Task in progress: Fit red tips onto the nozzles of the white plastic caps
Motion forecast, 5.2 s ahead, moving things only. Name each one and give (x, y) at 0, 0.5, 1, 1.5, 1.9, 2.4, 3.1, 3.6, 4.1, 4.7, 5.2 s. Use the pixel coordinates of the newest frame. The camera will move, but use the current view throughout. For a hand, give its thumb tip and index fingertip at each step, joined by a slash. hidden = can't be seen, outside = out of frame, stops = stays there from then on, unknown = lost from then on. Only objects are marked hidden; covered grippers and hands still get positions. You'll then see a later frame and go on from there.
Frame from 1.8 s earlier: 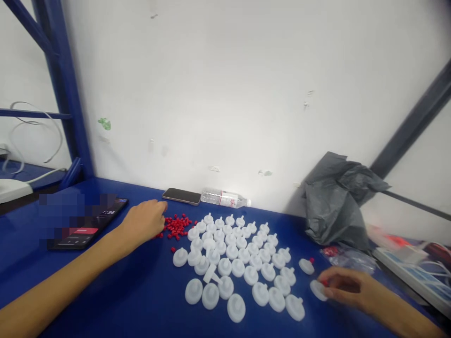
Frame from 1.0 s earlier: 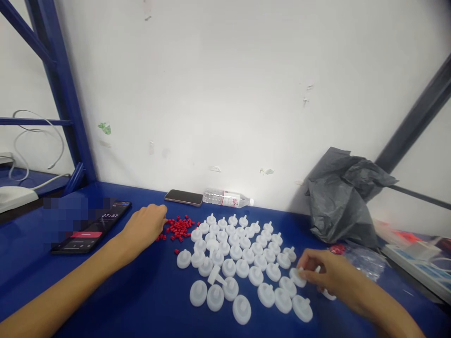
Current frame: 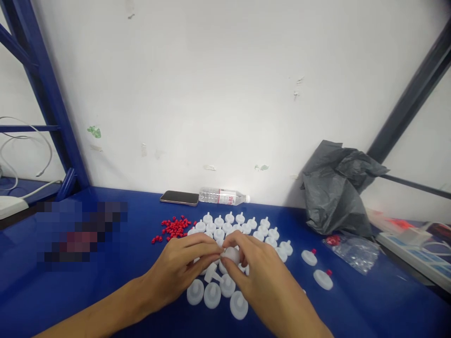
white plastic cap: (230, 256) (228, 249) (224, 247) (295, 239) (306, 273) (298, 271) stops
white plastic cap: (297, 301) (297, 301) (297, 301) (297, 301) (297, 301) (297, 301) (301, 285) (239, 244) (224, 245) (225, 252) (227, 244)
small red tip: (209, 236) (216, 246) (212, 241) (285, 234) (309, 261) hidden hidden hidden (303, 264) stops
small red tip: hidden hidden hidden hidden hidden hidden (180, 204) (212, 248) (213, 251) (218, 249) (215, 239)
left hand: (215, 257)/(227, 255) (214, 248)/(220, 246) (208, 243)/(216, 248) (161, 224)/(158, 227) (155, 240)/(154, 234) (154, 240)/(152, 239) (181, 209)/(181, 207) (209, 249)/(214, 247) (213, 253)/(216, 251) (213, 250)/(224, 246) (211, 243)/(219, 237)
right hand: (229, 259)/(223, 253) (232, 261)/(218, 235) (228, 261)/(211, 232) (286, 237)/(288, 232) (305, 263)/(309, 269) (303, 293)/(296, 280) (304, 278)/(297, 267) (250, 245)/(232, 235) (219, 257)/(216, 232) (225, 261)/(220, 217) (227, 254)/(223, 218)

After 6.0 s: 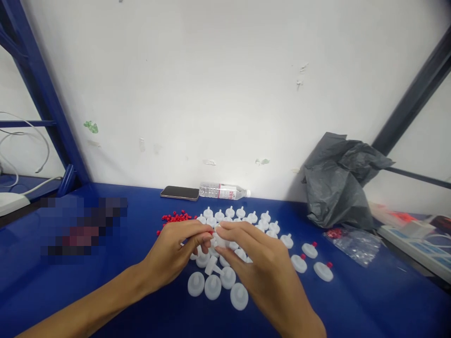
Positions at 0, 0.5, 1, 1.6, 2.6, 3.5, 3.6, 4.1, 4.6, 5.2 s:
white plastic cap: (221, 238) (287, 232) (322, 284) (310, 279) stops
white plastic cap: (284, 271) (284, 271) (284, 271) (284, 271) (242, 259) (233, 247) (230, 242) (220, 245) (216, 239) (310, 225)
small red tip: (211, 233) (283, 227) (320, 273) hidden hidden (315, 272) stops
small red tip: hidden hidden hidden hidden (220, 257) (218, 246) (215, 241) (210, 242) (264, 228) (307, 217)
left hand: (209, 233)/(214, 244) (174, 205)/(176, 208) (159, 227)/(158, 230) (153, 231)/(155, 235) (214, 260)/(223, 260) (216, 251)/(221, 249) (214, 246)/(221, 244) (203, 243)/(211, 252) (205, 241)/(210, 248) (169, 214)/(169, 220)
right hand: (224, 246)/(213, 235) (279, 234)/(282, 231) (314, 275)/(318, 282) (297, 273)/(290, 266) (235, 264)/(240, 257) (232, 257)/(233, 250) (231, 253)/(233, 248) (219, 257)/(228, 263) (220, 252)/(214, 249) (304, 220)/(307, 219)

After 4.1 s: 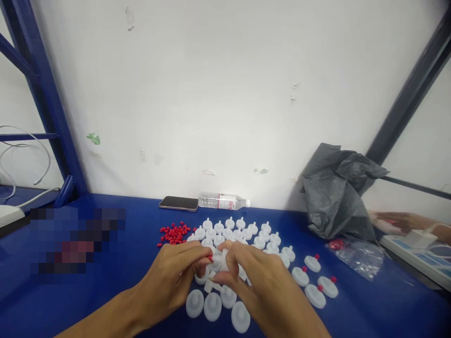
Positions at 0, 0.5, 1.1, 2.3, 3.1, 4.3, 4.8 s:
white plastic cap: (221, 260) (216, 253) (311, 237) hidden hidden (302, 269) (302, 269)
white plastic cap: (283, 303) (283, 303) (283, 303) (283, 303) (280, 300) (233, 266) (228, 263)
small red tip: (210, 257) (265, 241) (307, 229) hidden hidden (306, 262) (306, 262)
left hand: (203, 258)/(210, 267) (204, 255)/(210, 263) (168, 226)/(167, 232) (163, 247)/(167, 247) (169, 237)/(170, 239) (215, 268)/(217, 263) (213, 266)/(217, 263)
right hand: (219, 273)/(229, 280) (220, 267)/(214, 264) (305, 232)/(308, 230) (288, 274)/(280, 265) (287, 300)/(280, 300) (229, 266)/(226, 268) (228, 275)/(216, 252)

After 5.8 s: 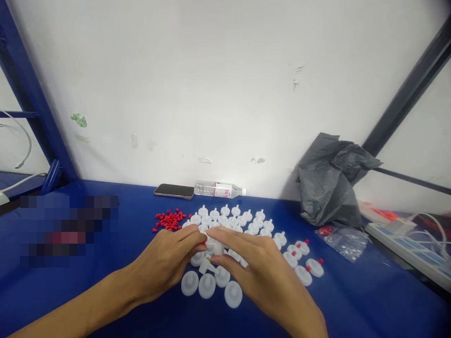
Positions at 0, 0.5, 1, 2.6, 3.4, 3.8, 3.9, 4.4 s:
white plastic cap: (215, 244) (213, 247) (274, 214) (286, 236) (291, 241) stops
white plastic cap: (280, 239) (280, 239) hidden hidden (231, 249) (226, 247) (226, 246) (213, 245)
small red tip: (205, 239) (236, 224) (262, 211) hidden (295, 235) stops
small red tip: hidden hidden hidden hidden (214, 241) (213, 245) (213, 245) (202, 241)
left hand: (198, 245)/(201, 253) (197, 247)/(201, 257) (178, 206)/(180, 206) (165, 213)/(165, 217) (206, 246)/(215, 240) (207, 248)/(217, 241) (207, 250)/(217, 240) (195, 244)/(200, 250)
right hand: (214, 258)/(202, 233) (215, 260)/(198, 236) (269, 219)/(263, 211) (287, 229)/(281, 229) (231, 255)/(223, 237) (226, 259)/(218, 239) (225, 259)/(218, 237) (217, 258)/(206, 242)

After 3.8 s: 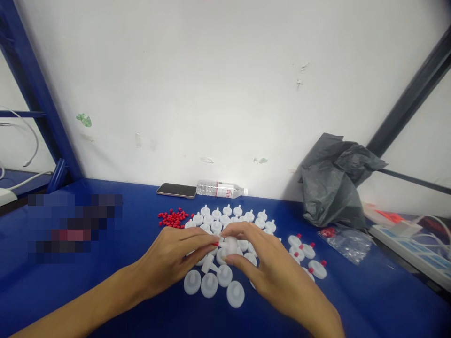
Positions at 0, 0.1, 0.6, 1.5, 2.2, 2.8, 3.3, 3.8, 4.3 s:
white plastic cap: (230, 247) (230, 246) (217, 244) (248, 226) (289, 236) (281, 239) stops
white plastic cap: (257, 279) (257, 279) (257, 279) (257, 279) (257, 279) (257, 279) (257, 278) (255, 247) (231, 256)
small red tip: (216, 244) (216, 244) (206, 240) (240, 219) (287, 230) hidden hidden hidden (284, 234)
small red tip: hidden hidden hidden hidden hidden hidden hidden (187, 217) (217, 253)
left hand: (211, 247)/(221, 241) (211, 249)/(220, 239) (199, 243)/(203, 249) (188, 214)/(192, 216) (173, 227)/(175, 230) (173, 231)/(173, 233) (175, 232)/(177, 235) (185, 217)/(188, 216) (209, 253)/(222, 249)
right hand: (229, 259)/(222, 239) (228, 258)/(221, 236) (221, 257)/(210, 241) (248, 232)/(237, 216) (288, 231)/(288, 232) (286, 229)/(283, 228) (264, 279)/(257, 265) (260, 246)/(265, 254) (224, 261)/(228, 243)

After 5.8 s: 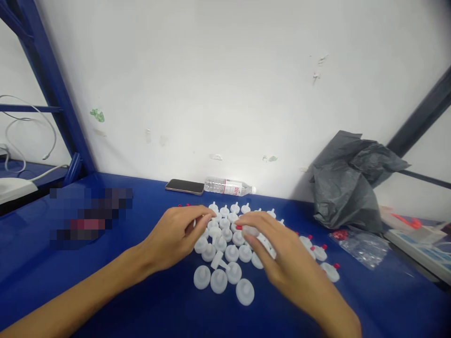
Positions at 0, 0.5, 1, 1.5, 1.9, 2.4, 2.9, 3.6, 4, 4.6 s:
white plastic cap: (249, 230) (280, 282) (275, 292) stops
white plastic cap: hidden hidden (276, 257) (266, 243) (235, 249) (238, 246) (231, 241) (230, 243) (270, 238) (280, 272)
small red tip: (239, 227) (277, 273) (281, 286) stops
small red tip: hidden hidden hidden (212, 227) (225, 246) (223, 242) (220, 239) (249, 237) (266, 235) (286, 266)
left hand: (207, 218)/(213, 220) (175, 235)/(180, 235) (180, 229)/(180, 234) (208, 231)/(216, 227) (216, 249)/(230, 243) (217, 251)/(231, 246) (220, 243)/(226, 235) (219, 245)/(215, 251) (192, 208)/(199, 206) (192, 218)/(190, 223)
right hand: (248, 237)/(235, 226) (275, 280)/(280, 280) (281, 258)/(280, 255) (265, 240)/(265, 242) (231, 251)/(231, 244) (231, 248)/(230, 242) (232, 251)/(223, 231) (233, 255)/(215, 229) (263, 238)/(261, 237) (284, 244)/(282, 249)

